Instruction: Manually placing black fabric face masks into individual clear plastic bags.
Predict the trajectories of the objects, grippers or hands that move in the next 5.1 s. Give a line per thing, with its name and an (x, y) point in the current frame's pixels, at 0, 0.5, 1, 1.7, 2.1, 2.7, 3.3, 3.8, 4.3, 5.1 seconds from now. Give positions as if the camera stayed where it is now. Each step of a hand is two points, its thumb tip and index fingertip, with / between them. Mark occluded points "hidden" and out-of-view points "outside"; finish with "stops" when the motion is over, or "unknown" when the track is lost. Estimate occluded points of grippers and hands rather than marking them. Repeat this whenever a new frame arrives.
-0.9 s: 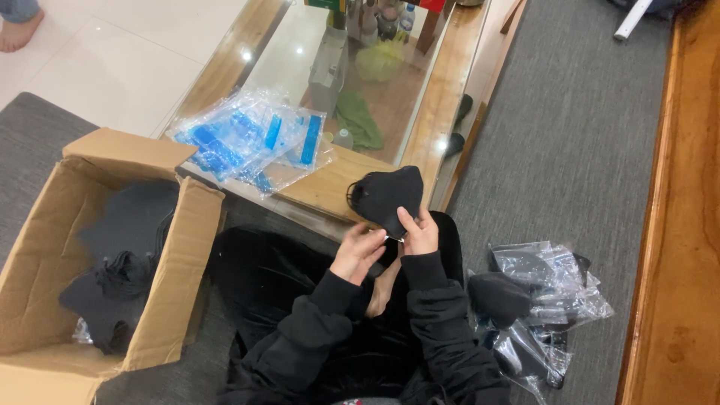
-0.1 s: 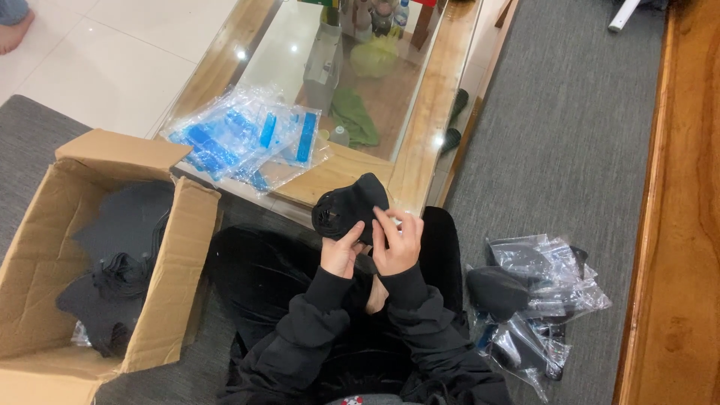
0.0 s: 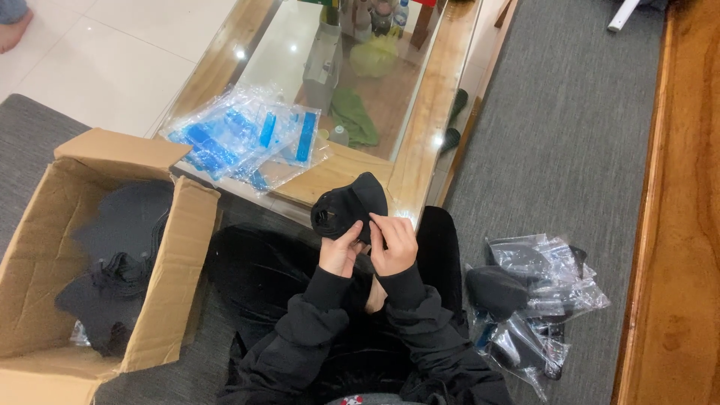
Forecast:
stack of black face masks: (349, 207) (327, 209) stops
black fabric face mask: hidden hidden hidden hidden hidden hidden (344, 213) (393, 189) stops
left hand: (361, 225)/(348, 213) (336, 223)/(326, 212) (336, 223)/(323, 211) (339, 223)/(327, 211) (340, 224)/(326, 212) (340, 228)/(328, 214) (347, 227)/(335, 214) (336, 223)/(328, 214) stops
right hand: (370, 220)/(368, 211) (410, 202)/(413, 205) (399, 208)/(417, 188) (396, 210)/(404, 195) (397, 210)/(405, 193) (352, 230)/(360, 200) (362, 223)/(363, 216) (410, 202)/(412, 202) (405, 204)/(420, 189) (400, 209)/(408, 193)

